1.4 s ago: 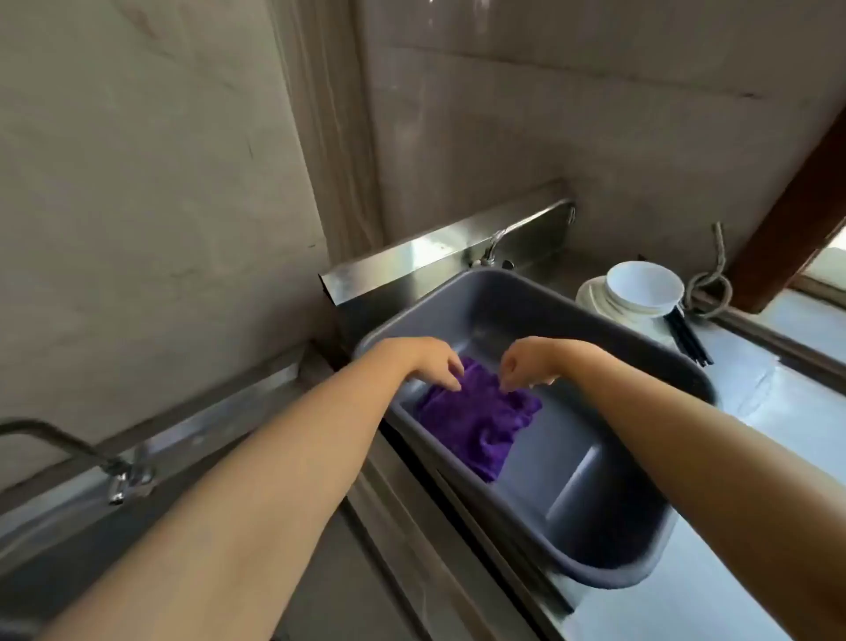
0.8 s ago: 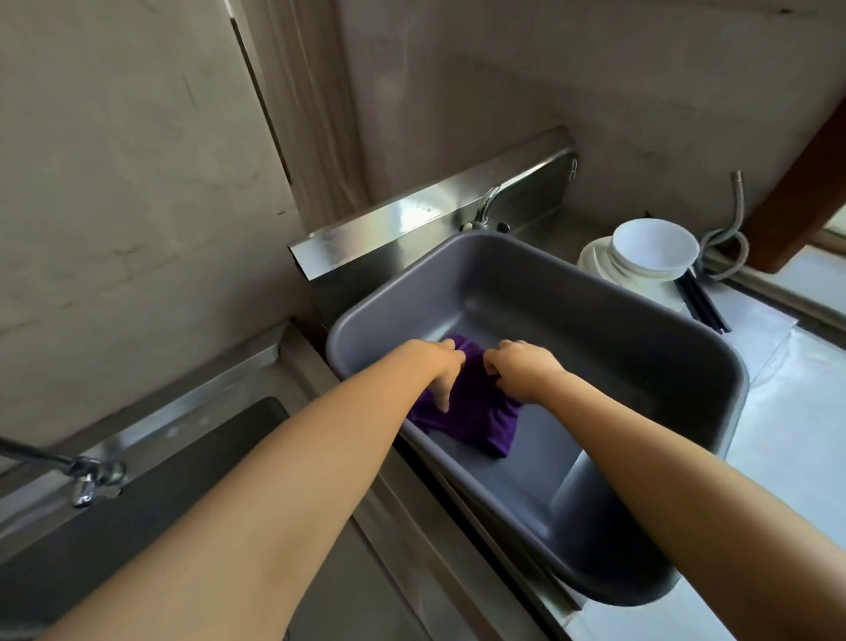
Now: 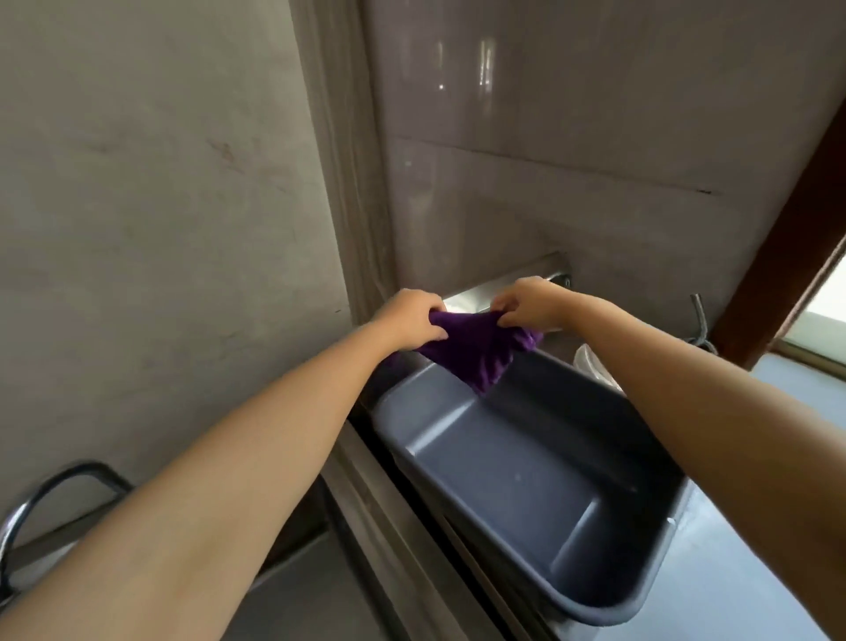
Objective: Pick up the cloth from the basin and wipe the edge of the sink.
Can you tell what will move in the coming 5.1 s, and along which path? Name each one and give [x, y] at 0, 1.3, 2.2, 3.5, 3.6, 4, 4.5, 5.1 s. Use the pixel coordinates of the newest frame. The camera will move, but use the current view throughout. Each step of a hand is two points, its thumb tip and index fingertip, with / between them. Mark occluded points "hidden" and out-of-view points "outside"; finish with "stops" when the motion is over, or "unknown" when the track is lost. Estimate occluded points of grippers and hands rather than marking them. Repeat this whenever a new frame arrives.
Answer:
purple cloth: [478, 346] outside outside outside outside [83, 577] outside [93, 557]
left hand: [448, 333]/[445, 321] outside outside outside outside outside stops
right hand: [502, 321]/[491, 320] outside outside outside outside [81, 579]/[105, 545] outside [92, 537]/[120, 514]

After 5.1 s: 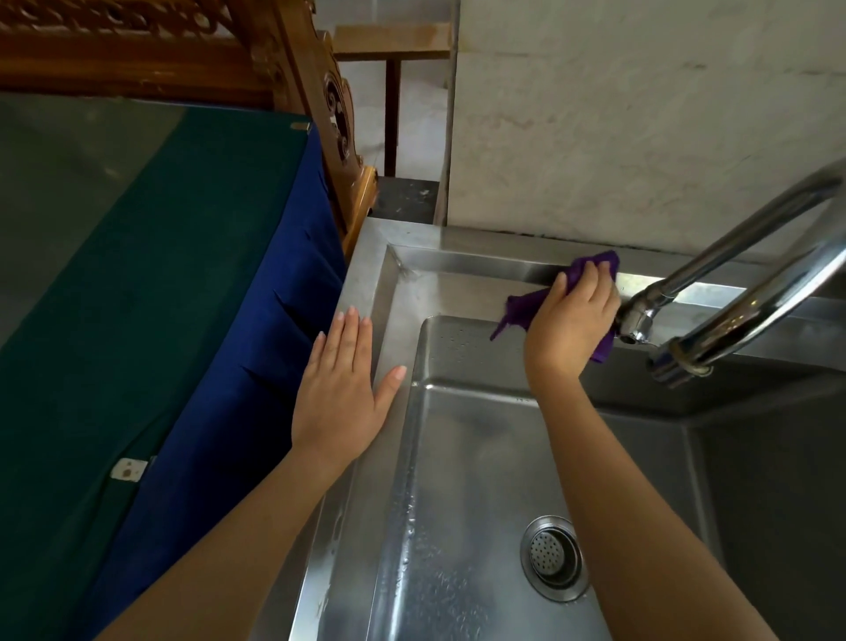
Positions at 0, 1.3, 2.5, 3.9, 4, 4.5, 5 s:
purple cloth: [566, 304] [440, 288] [340, 536] outside outside outside outside
left hand: [399, 366]/[360, 313] [397, 368]/[359, 310] outside/[283, 591] outside outside outside outside
right hand: [569, 276]/[594, 266] [414, 264]/[418, 225] [289, 523]/[270, 499] outside outside outside outside

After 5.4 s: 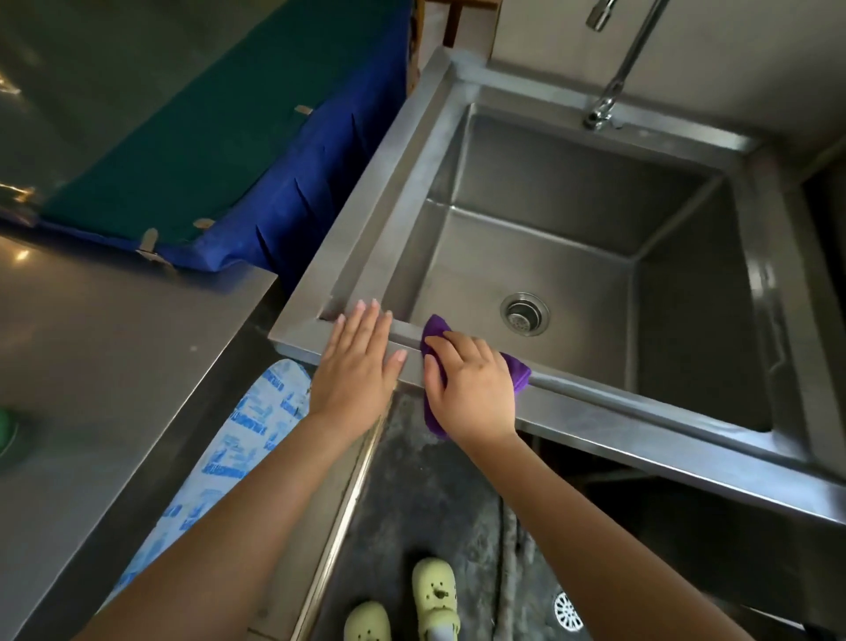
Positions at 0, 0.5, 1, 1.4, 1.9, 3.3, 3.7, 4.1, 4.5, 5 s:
purple cloth: [463, 370] [588, 412] [522, 392] [604, 417] [712, 455] [660, 418] [737, 454] [797, 459] [807, 413] [796, 359]
left hand: [404, 347]/[387, 302] [442, 356]/[428, 342] [443, 356]/[430, 336] [496, 371]/[485, 336] [545, 384]/[516, 349] [667, 429]/[672, 393] [735, 466]/[736, 419] [805, 470]/[809, 440] [815, 441]/[825, 410] [795, 384]/[811, 350]
right hand: [431, 357]/[433, 348] [566, 390]/[559, 390] [491, 368]/[487, 372] [573, 394]/[566, 395] [681, 425]/[669, 421] [700, 422]/[690, 414] [837, 473]/outside outside outside [821, 412]/outside

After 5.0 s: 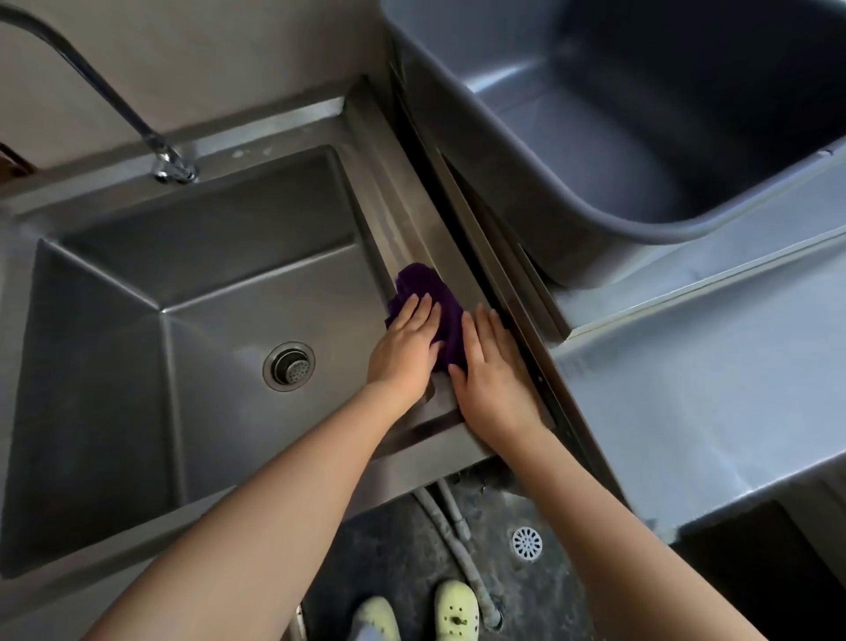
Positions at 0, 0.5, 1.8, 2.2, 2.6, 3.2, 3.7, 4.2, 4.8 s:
purple cloth: [427, 311] [400, 250] [354, 143] [343, 130] [334, 127] [263, 122] [221, 132] [305, 114] [324, 98]
left hand: [437, 334]/[435, 292] [407, 267]/[405, 233] [354, 148]/[351, 122] [350, 138]/[346, 116] [340, 149]/[338, 120] [268, 136]/[261, 106] [251, 186]/[210, 159] [279, 161]/[254, 133] [292, 164]/[267, 134]
right hand: [452, 356]/[468, 306] [400, 294]/[433, 240] [355, 188]/[393, 138] [356, 165]/[372, 109] [358, 136]/[357, 121] [251, 107]/[260, 100] [213, 157]/[210, 146] [303, 139]/[300, 122] [317, 122]/[316, 99]

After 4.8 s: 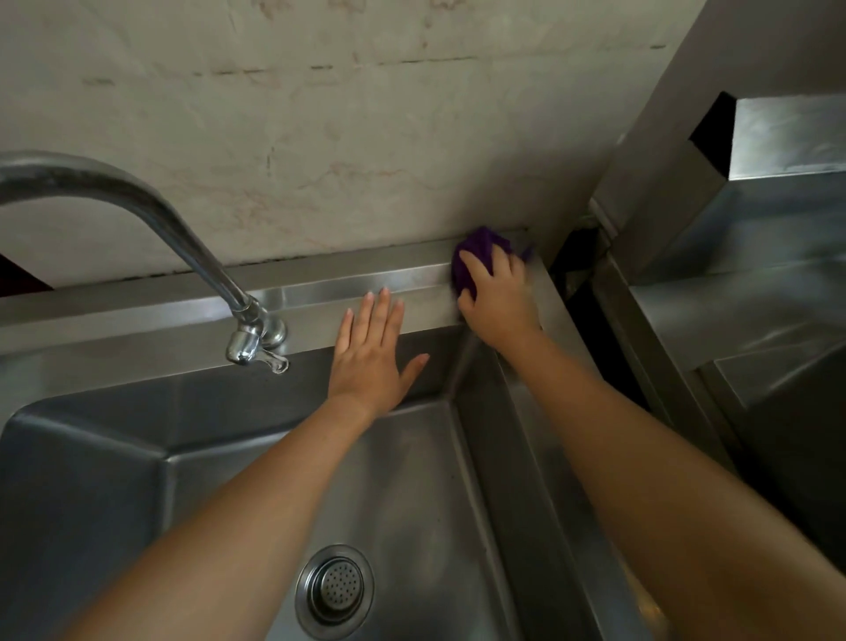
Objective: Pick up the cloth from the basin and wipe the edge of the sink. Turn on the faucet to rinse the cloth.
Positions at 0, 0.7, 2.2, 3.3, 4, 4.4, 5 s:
purple cloth: [484, 262] [531, 384] outside outside [158, 508] [144, 493] [150, 481]
chrome faucet handle: [274, 361] [274, 361] [274, 361] [274, 361] [248, 358] [248, 353] [244, 352]
left hand: [426, 350]/[394, 294] [425, 353]/[395, 296] [606, 614]/[590, 522] outside/[229, 600] [123, 501]/[141, 475] [119, 486]/[120, 467] [131, 475]/[126, 463]
right hand: [467, 292]/[468, 256] [511, 440]/[515, 384] outside [230, 587]/[238, 557] [228, 342]/[242, 388] [227, 340]/[255, 366] [226, 341]/[251, 356]

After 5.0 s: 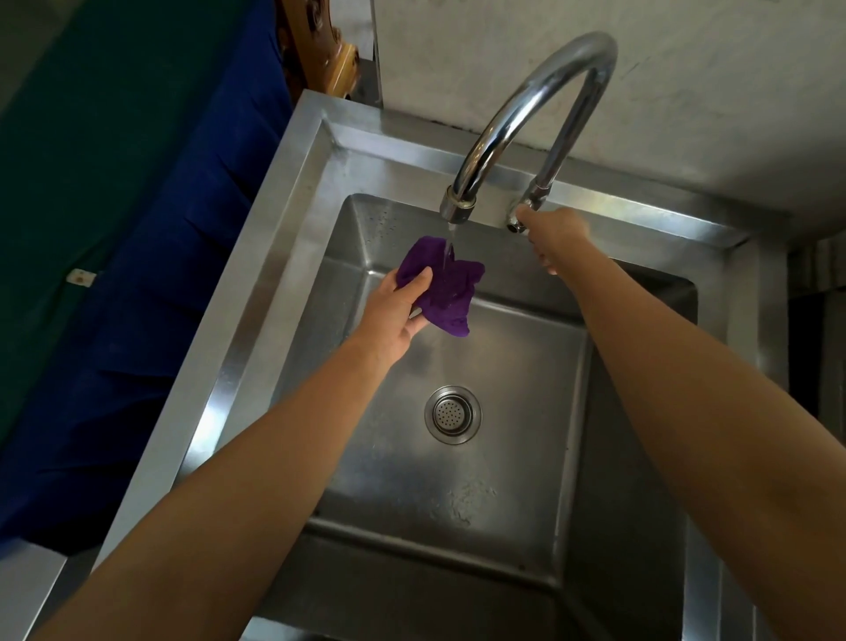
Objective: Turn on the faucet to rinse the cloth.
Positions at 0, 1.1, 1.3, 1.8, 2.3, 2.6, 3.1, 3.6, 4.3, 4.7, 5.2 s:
purple cloth: [442, 284] [433, 292] [437, 302] [450, 305] [437, 313] [448, 304] [438, 316] [442, 299] [435, 299] [445, 303] [447, 319]
chrome faucet handle: [525, 223] [537, 236] stops
left hand: [433, 275]/[431, 265] [405, 288]/[398, 284] [408, 279]/[400, 267] [442, 277]/[437, 268] [427, 263]/[451, 280] [425, 256]/[446, 278] [441, 274]/[454, 293] [417, 259]/[426, 272] [412, 261]/[438, 284] [417, 253]/[456, 283] [421, 254]/[435, 293]
right hand: [514, 208]/[532, 229] [469, 282]/[459, 283] [449, 286]/[440, 276] [487, 274]/[458, 286] [430, 264]/[438, 276] [458, 246]/[450, 266] [443, 252]/[446, 273] [449, 252]/[436, 301] [436, 288]/[442, 261] [428, 260]/[438, 270] [453, 258]/[450, 293]

